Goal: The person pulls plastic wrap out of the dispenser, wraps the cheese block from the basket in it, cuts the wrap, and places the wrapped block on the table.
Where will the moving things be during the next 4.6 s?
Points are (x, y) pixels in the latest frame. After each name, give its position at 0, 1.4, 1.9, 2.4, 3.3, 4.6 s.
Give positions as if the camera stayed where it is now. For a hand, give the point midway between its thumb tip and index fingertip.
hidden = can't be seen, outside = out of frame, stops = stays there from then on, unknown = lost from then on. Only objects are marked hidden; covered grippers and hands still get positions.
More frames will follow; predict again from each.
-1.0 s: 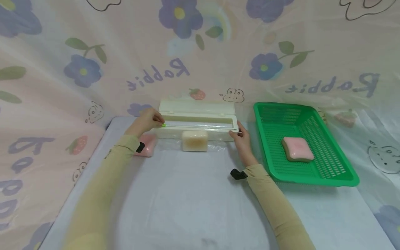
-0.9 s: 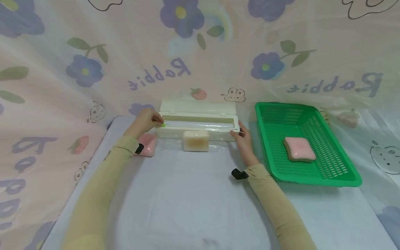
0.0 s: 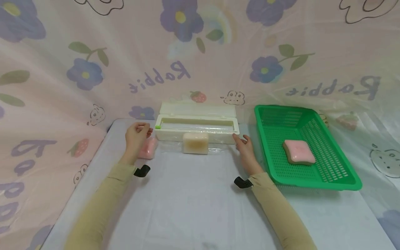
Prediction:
cream cheese block in clear wrap: (196, 144) (197, 146) (199, 161) (200, 162) stops
left hand: (150, 125) (175, 144) (176, 156) (176, 160) (190, 169) (186, 156)
right hand: (241, 135) (224, 143) (228, 161) (236, 151) (209, 143) (218, 176)

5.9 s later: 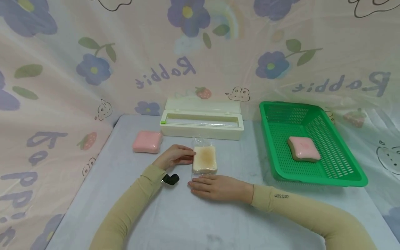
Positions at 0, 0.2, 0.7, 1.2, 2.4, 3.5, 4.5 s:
left hand: (195, 154) (196, 154) (196, 154) (195, 154) (195, 155) (196, 154) (195, 141)
right hand: (200, 192) (201, 192) (206, 186) (208, 167) (206, 182) (206, 174) (218, 180)

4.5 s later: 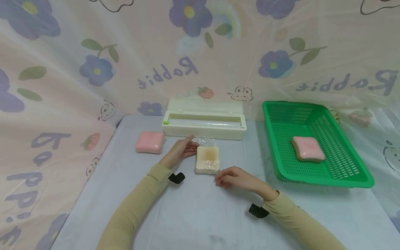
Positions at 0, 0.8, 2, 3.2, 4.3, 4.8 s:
left hand: (197, 141) (193, 154) (197, 137) (194, 156) (201, 156) (201, 156)
right hand: (221, 181) (231, 156) (235, 166) (229, 154) (215, 186) (218, 185)

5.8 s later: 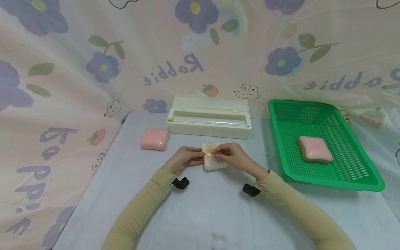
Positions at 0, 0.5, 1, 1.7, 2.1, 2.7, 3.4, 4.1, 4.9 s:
cream cheese block in clear wrap: (214, 156) (214, 157) (216, 157) (214, 156) (215, 155) (214, 155) (216, 146) (195, 155) (159, 164)
left hand: (205, 154) (205, 154) (205, 155) (203, 152) (204, 151) (205, 151) (202, 146) (184, 151) (147, 161)
right hand: (216, 156) (216, 153) (224, 152) (211, 170) (210, 164) (211, 162) (223, 147) (205, 153) (178, 161)

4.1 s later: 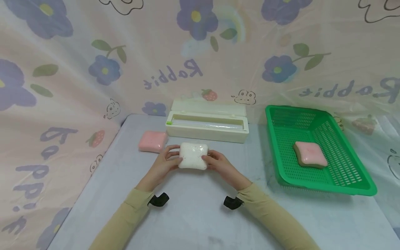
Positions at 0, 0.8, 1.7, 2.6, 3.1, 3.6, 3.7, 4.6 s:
cream cheese block in clear wrap: (193, 156) (158, 164) (155, 163) stops
left hand: (182, 153) (146, 162) (131, 157) (175, 135) (181, 119) (181, 113) stops
right hand: (203, 156) (177, 163) (170, 160) (214, 137) (239, 119) (246, 116) (245, 117) (239, 123)

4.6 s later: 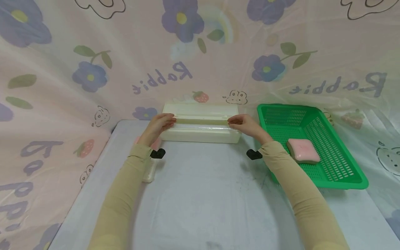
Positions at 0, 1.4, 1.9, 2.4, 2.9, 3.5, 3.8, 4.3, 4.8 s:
left hand: (174, 115) (182, 126) (184, 122) (180, 124) (174, 122) (175, 120) (175, 119) (173, 118) (170, 116)
right hand: (231, 124) (227, 129) (228, 125) (228, 124) (229, 127) (230, 123) (231, 122) (234, 119) (236, 117)

